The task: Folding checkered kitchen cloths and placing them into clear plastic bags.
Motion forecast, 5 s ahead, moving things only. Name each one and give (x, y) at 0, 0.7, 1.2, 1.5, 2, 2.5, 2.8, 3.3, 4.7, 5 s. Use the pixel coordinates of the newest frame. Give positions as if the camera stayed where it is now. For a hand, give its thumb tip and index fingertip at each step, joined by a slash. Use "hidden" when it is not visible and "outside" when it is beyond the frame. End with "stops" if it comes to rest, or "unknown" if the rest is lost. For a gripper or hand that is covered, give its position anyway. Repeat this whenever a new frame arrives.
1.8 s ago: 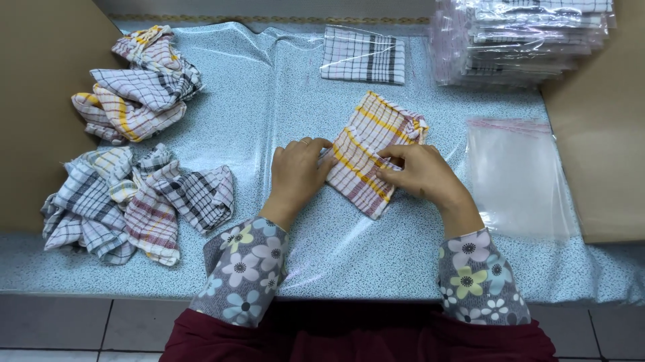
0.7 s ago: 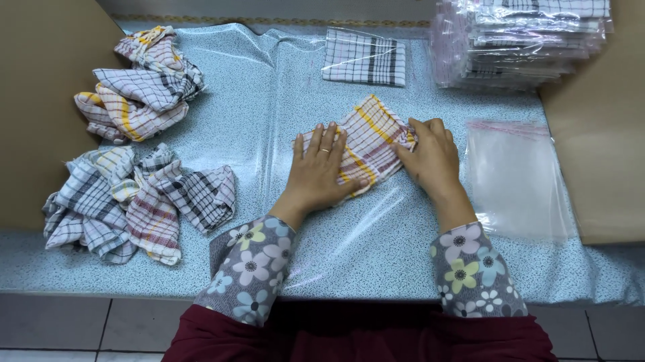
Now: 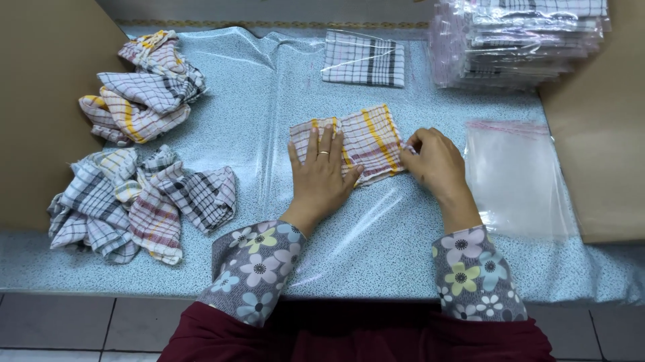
white cloth with yellow and maroon checks: (349, 149) (346, 170) (353, 173) (349, 172) (350, 173) (351, 170) (355, 170) (355, 171) (349, 162) (348, 178)
left hand: (363, 163)/(339, 136) (313, 152)/(306, 127) (336, 163)/(342, 129) (320, 160)/(327, 125) (304, 169)/(314, 167) (312, 163)/(314, 156) (306, 174)/(318, 174) (302, 179)/(321, 184) (334, 166)/(342, 146) (330, 152)/(335, 147)
right hand: (403, 155)/(407, 149) (380, 174)/(354, 146) (387, 164)/(366, 162) (389, 166)/(373, 161) (393, 174)/(382, 170) (373, 167)/(369, 155) (388, 167)/(381, 169) (394, 173)/(381, 175) (348, 172)/(357, 144) (369, 166)/(374, 163)

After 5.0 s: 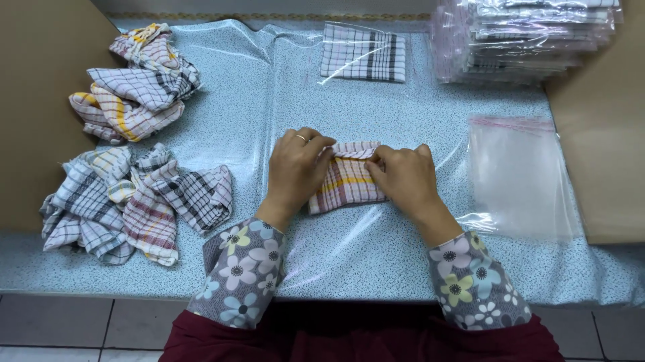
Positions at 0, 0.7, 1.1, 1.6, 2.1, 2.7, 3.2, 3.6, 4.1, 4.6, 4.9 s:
white cloth with yellow and maroon checks: (347, 177) (335, 165) (335, 159) (331, 177) (367, 143) (349, 171) (351, 129) (395, 175) stops
clear plastic bag: (520, 178) (520, 178) (520, 178) (520, 178) (520, 178) (520, 178) (520, 178) (513, 179) (347, 120) (350, 124) (358, 123)
left hand: (328, 150)/(333, 145) (331, 165)/(340, 158) (337, 163)/(346, 151) (315, 166)/(316, 146) (336, 155)/(343, 158) (369, 192)/(358, 156) (334, 158)/(332, 145) (355, 169)/(355, 139) (324, 145)/(300, 107) (329, 147)/(323, 112) (345, 156)/(332, 113)
right hand: (368, 164)/(374, 161) (371, 166)/(370, 159) (377, 158)/(377, 154) (358, 175)/(363, 162) (410, 143)/(388, 132) (346, 158)/(351, 137) (451, 142)/(464, 117) (464, 136)/(461, 118) (358, 163)/(342, 163) (349, 169)/(353, 148) (361, 153)/(356, 150)

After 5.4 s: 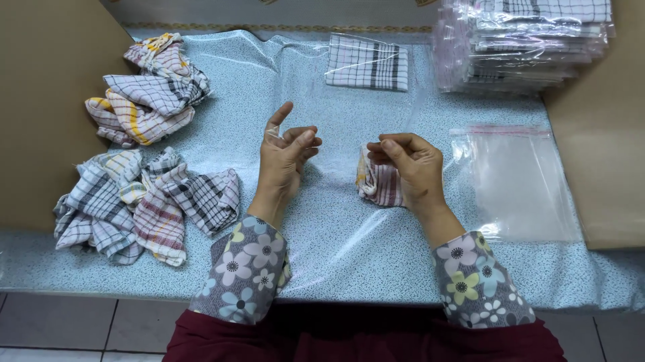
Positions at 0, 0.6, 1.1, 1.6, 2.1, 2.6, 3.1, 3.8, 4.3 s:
white cloth with yellow and maroon checks: (396, 178) (396, 178) (396, 178) (396, 178) (396, 178) (391, 149) (396, 146) (372, 170) (377, 167)
clear plastic bag: (348, 121) (347, 127) (344, 136) (320, 151) (292, 146) (292, 149) (291, 151) (298, 148) (309, 152)
left hand: (312, 132)/(290, 107) (309, 127)/(303, 128) (313, 131)/(301, 141) (274, 134)/(243, 107) (318, 164)/(322, 158) (326, 162)/(328, 155) (326, 153)/(327, 149) (338, 153)/(339, 150) (339, 152)/(342, 149)
right hand: (384, 140)/(381, 138) (390, 139)/(388, 131) (389, 136)/(390, 136) (368, 161)/(361, 164) (403, 162)/(389, 166) (358, 170)/(367, 136) (358, 162)/(360, 135) (355, 176)/(353, 179) (362, 169)/(346, 165)

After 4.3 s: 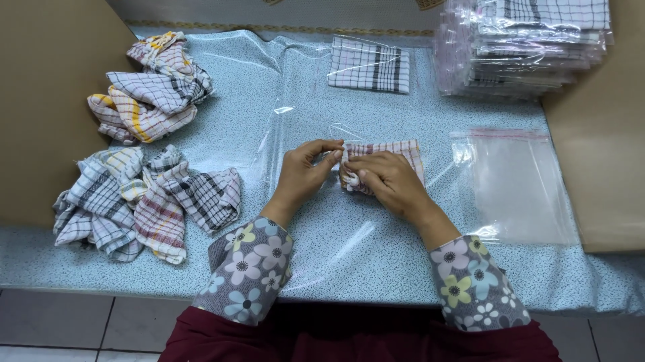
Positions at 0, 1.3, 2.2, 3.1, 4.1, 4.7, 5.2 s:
white cloth with yellow and maroon checks: (381, 167) (366, 163) (333, 169) (348, 195) (351, 140) (339, 156) (373, 175)
clear plastic bag: (312, 151) (309, 155) (314, 160) (343, 201) (350, 130) (329, 150) (358, 175)
left hand: (341, 152)/(345, 149) (326, 160)/(338, 146) (339, 168)/(343, 149) (327, 159)/(317, 162) (289, 126)/(298, 138) (267, 156)/(332, 114) (310, 159)/(329, 127)
right hand: (363, 169)/(347, 165) (344, 194)/(325, 186) (373, 174)/(362, 175) (367, 165)/(372, 161) (368, 164)/(374, 132) (369, 159)/(369, 141) (408, 137)/(409, 118)

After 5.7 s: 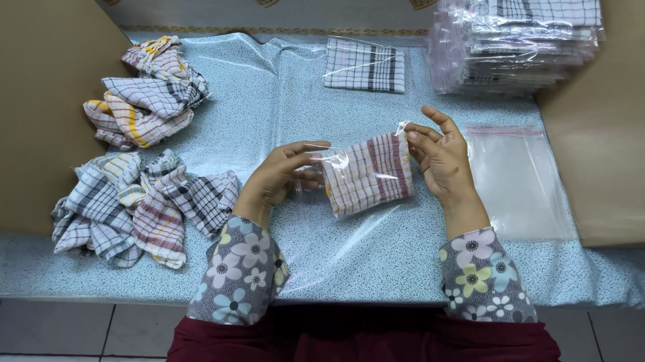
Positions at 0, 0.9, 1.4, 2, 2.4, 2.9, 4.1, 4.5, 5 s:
white cloth with yellow and maroon checks: (367, 174) (360, 167) (355, 167) (350, 147) (345, 128) (376, 37) (364, 62) stops
clear plastic bag: (355, 175) (353, 167) (348, 168) (341, 150) (334, 128) (367, 32) (360, 63) stops
white cloth with black checks: (152, 96) (152, 96) (152, 96) (152, 96) (152, 96) (152, 96) (142, 96) (284, 111) (324, 128)
left hand: (321, 160)/(326, 147) (303, 148)/(292, 107) (363, 179)/(351, 145) (283, 129)/(286, 114) (283, 147)/(271, 106) (299, 154)/(301, 114) (204, 114)/(189, 93) (320, 129)/(319, 120) (293, 118)/(293, 111)
right hand: (408, 135)/(424, 108) (335, 174)/(344, 142) (351, 167)/(358, 137) (355, 172)/(349, 156) (369, 148)/(360, 141) (385, 68)/(383, 57) (367, 123)/(363, 115) (347, 132)/(351, 137) (363, 129)/(359, 142)

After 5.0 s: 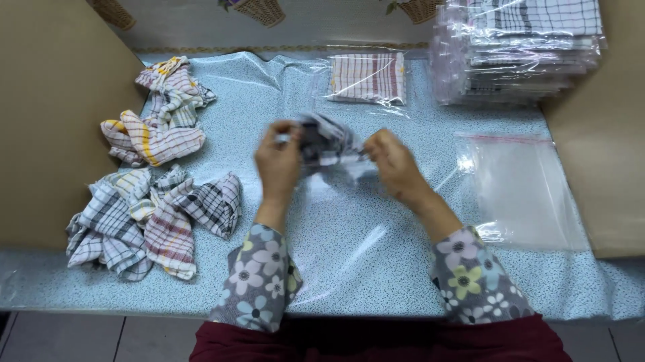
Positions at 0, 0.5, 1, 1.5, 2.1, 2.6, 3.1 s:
white cloth with black checks: (326, 143) (375, 143) (360, 216) (350, 214) (358, 203) (374, 140) (383, 194)
left hand: (297, 134)/(296, 126) (268, 133)/(263, 133) (277, 137)/(281, 134) (297, 162)/(282, 140) (281, 143)/(283, 140) (256, 161)/(257, 156) (311, 153)/(303, 140)
right hand: (365, 143)/(362, 155) (539, 90)/(514, 86) (463, 116)/(455, 145) (410, 155)/(417, 156) (430, 149)/(433, 140) (482, 133)/(507, 139) (454, 135)/(447, 129)

